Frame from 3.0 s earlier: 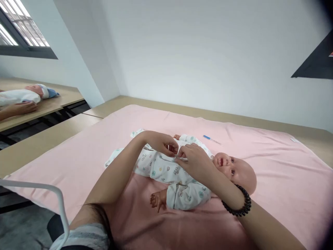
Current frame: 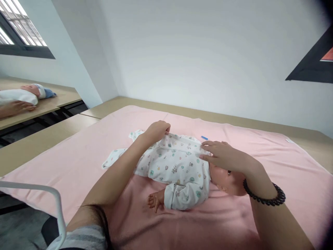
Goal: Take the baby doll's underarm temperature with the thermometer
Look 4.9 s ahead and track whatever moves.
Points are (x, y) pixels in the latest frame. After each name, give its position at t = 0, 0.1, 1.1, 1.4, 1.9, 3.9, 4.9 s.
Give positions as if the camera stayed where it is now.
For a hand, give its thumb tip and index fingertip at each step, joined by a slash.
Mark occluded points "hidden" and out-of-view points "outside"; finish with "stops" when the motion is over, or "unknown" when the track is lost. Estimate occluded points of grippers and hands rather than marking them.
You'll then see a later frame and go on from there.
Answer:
glass thermometer with blue cap: (208, 140) (208, 140) (208, 140) (208, 140) (219, 125) (225, 125) (217, 127)
left hand: (164, 132)/(166, 135) (163, 133)/(164, 135) (152, 148)/(152, 148) (169, 158)/(167, 155) (169, 166)/(168, 157) (167, 131)/(164, 135) (175, 142)/(175, 143)
right hand: (200, 157)/(199, 155) (200, 158)/(199, 155) (226, 152)/(219, 139) (221, 146)/(222, 146) (229, 127)/(231, 129) (249, 119)/(249, 121) (237, 123)/(240, 125)

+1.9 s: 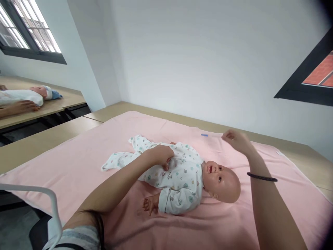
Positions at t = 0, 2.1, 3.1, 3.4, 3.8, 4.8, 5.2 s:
glass thermometer with blue cap: (212, 135) (214, 136) (207, 137) (204, 141) (204, 137) (224, 126) (217, 137)
left hand: (165, 172)/(165, 162) (165, 138)/(162, 141) (172, 148)/(172, 149) (173, 146)/(174, 146) unknown
right hand: (221, 138)/(224, 140) (235, 132)/(237, 133) (226, 134)/(229, 137) (224, 133)/(226, 135) (222, 131)/(224, 134) (222, 128)/(224, 133) (230, 130)/(234, 134)

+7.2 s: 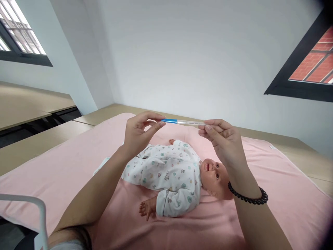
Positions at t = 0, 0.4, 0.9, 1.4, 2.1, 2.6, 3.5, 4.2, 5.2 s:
glass thermometer with blue cap: (184, 122) (188, 124) (181, 125) (178, 126) (222, 110) (221, 120) (195, 151) (195, 151) hidden
left hand: (166, 124)/(164, 119) (170, 130)/(169, 126) (161, 121)/(159, 122) (162, 123)/(160, 119) (180, 144)/(178, 144) (196, 166)/(198, 162) (193, 163)/(195, 164) (193, 163)/(194, 166) (174, 158)/(174, 161)
right hand: (207, 126)/(206, 124) (211, 125)/(212, 125) (208, 130)/(209, 135) (207, 132)/(208, 132) (236, 122)/(231, 124) (231, 125)/(233, 127) (207, 155)/(201, 150) (204, 161)/(205, 165) (185, 159)/(183, 163)

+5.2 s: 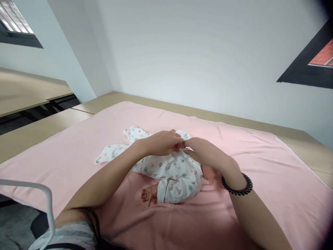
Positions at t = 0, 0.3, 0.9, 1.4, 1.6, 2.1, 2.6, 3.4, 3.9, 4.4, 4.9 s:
left hand: (175, 148)/(176, 151) (173, 146)/(176, 149) (176, 143)/(176, 146) (175, 139)/(173, 147) (176, 140)/(172, 148) (180, 152)/(178, 159) (173, 149)/(172, 151) (170, 139)/(166, 146) (166, 139)/(165, 150) (168, 143)/(166, 155) (173, 158)/(170, 167)
right hand: (186, 149)/(184, 153) (184, 148)/(182, 152) (186, 146)/(183, 152) (190, 145)/(189, 152) (189, 145)/(189, 153) (191, 137)/(192, 145) (194, 144)/(188, 146) (175, 146)/(167, 147) (179, 148)/(180, 155) (177, 149)/(182, 154) (181, 137)/(181, 144)

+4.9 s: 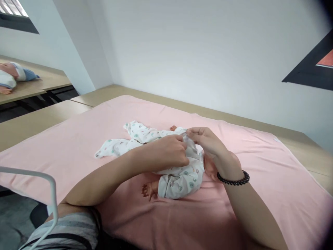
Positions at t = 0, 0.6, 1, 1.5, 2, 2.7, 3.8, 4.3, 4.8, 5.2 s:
left hand: (176, 155)/(172, 164) (161, 146)/(167, 152) (160, 156)/(168, 164) (156, 172)/(165, 167) (163, 150)/(161, 147) (164, 135)/(157, 132) (175, 129)/(173, 125) (177, 137)/(175, 134) (177, 129)/(177, 130) (175, 130)/(177, 133)
right hand: (185, 134)/(184, 141) (195, 166)/(196, 161) (206, 165)/(210, 172) (201, 186)/(198, 185) (200, 161)/(200, 164) (214, 143)/(210, 139) (211, 142)/(212, 143) (210, 142)/(210, 143) (209, 142)/(208, 142) (207, 137)/(207, 137)

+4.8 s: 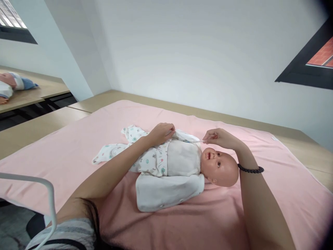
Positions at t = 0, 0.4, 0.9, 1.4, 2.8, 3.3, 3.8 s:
left hand: (174, 132)/(174, 133) (173, 132)/(174, 136) (172, 134)/(176, 136) (177, 139)/(179, 130) (175, 138)/(175, 133) (176, 139)/(175, 135) (175, 142)/(179, 139)
right hand: (206, 143)/(206, 143) (204, 138)/(204, 138) (204, 149)/(197, 148) (202, 147)/(195, 146) (200, 142)/(195, 140) (201, 144)/(192, 140) (202, 144)/(192, 140)

